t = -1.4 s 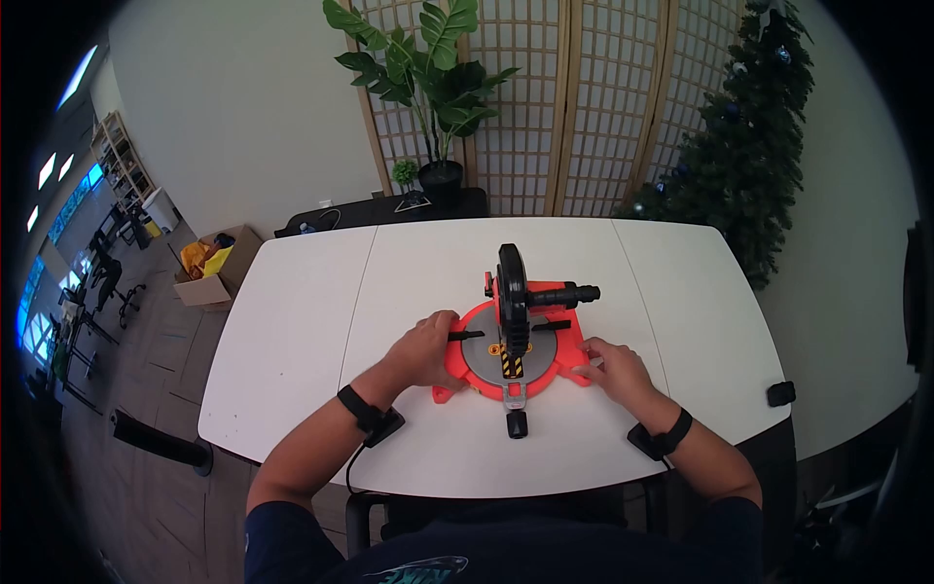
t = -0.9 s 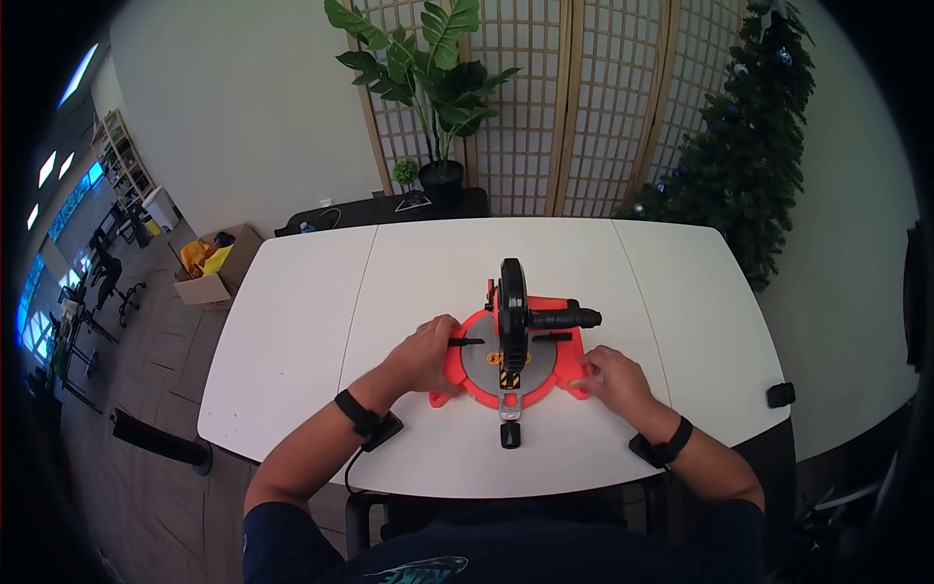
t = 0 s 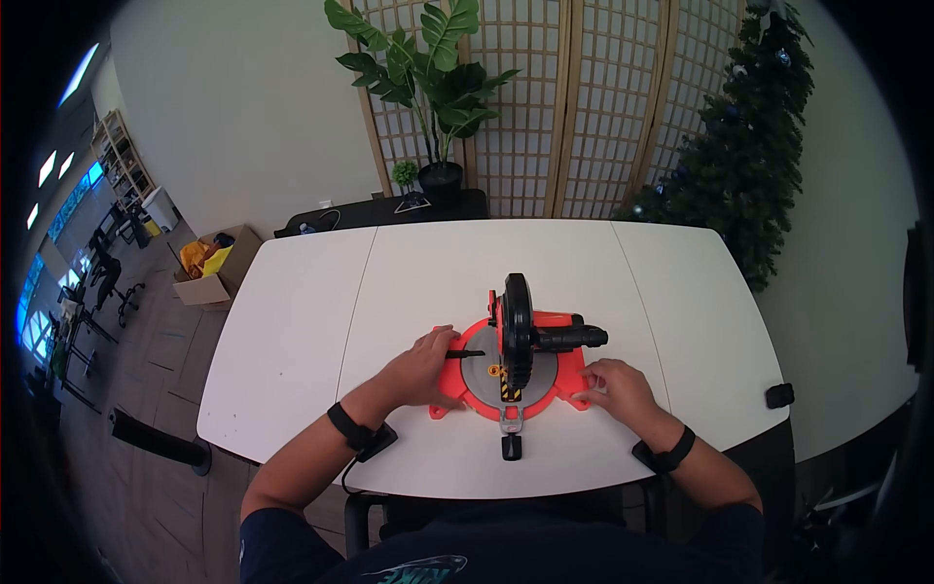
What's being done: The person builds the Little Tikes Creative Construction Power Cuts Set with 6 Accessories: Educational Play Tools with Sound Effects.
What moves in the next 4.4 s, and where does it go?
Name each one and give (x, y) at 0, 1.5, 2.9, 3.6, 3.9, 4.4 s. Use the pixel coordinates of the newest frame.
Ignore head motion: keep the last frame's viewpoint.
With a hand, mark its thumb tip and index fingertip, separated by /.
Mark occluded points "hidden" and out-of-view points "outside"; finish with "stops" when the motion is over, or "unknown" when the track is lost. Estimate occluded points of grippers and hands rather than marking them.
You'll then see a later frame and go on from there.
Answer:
black plastic tray-shaped cover: (779, 396) (773, 400) (755, 334) (679, 294) (652, 285) (603, 263)
left hand: (461, 407)/(455, 332) (283, 394)/(266, 370) (271, 402)/(252, 380) (301, 365)/(284, 326) (332, 345)/(318, 292) (387, 329)/(376, 181)
right hand: (575, 394)/(586, 373) (778, 382)/(767, 368) (752, 344)/(763, 321) (681, 333)/(693, 260) (665, 332)/(670, 235) (680, 347)/(649, 177)

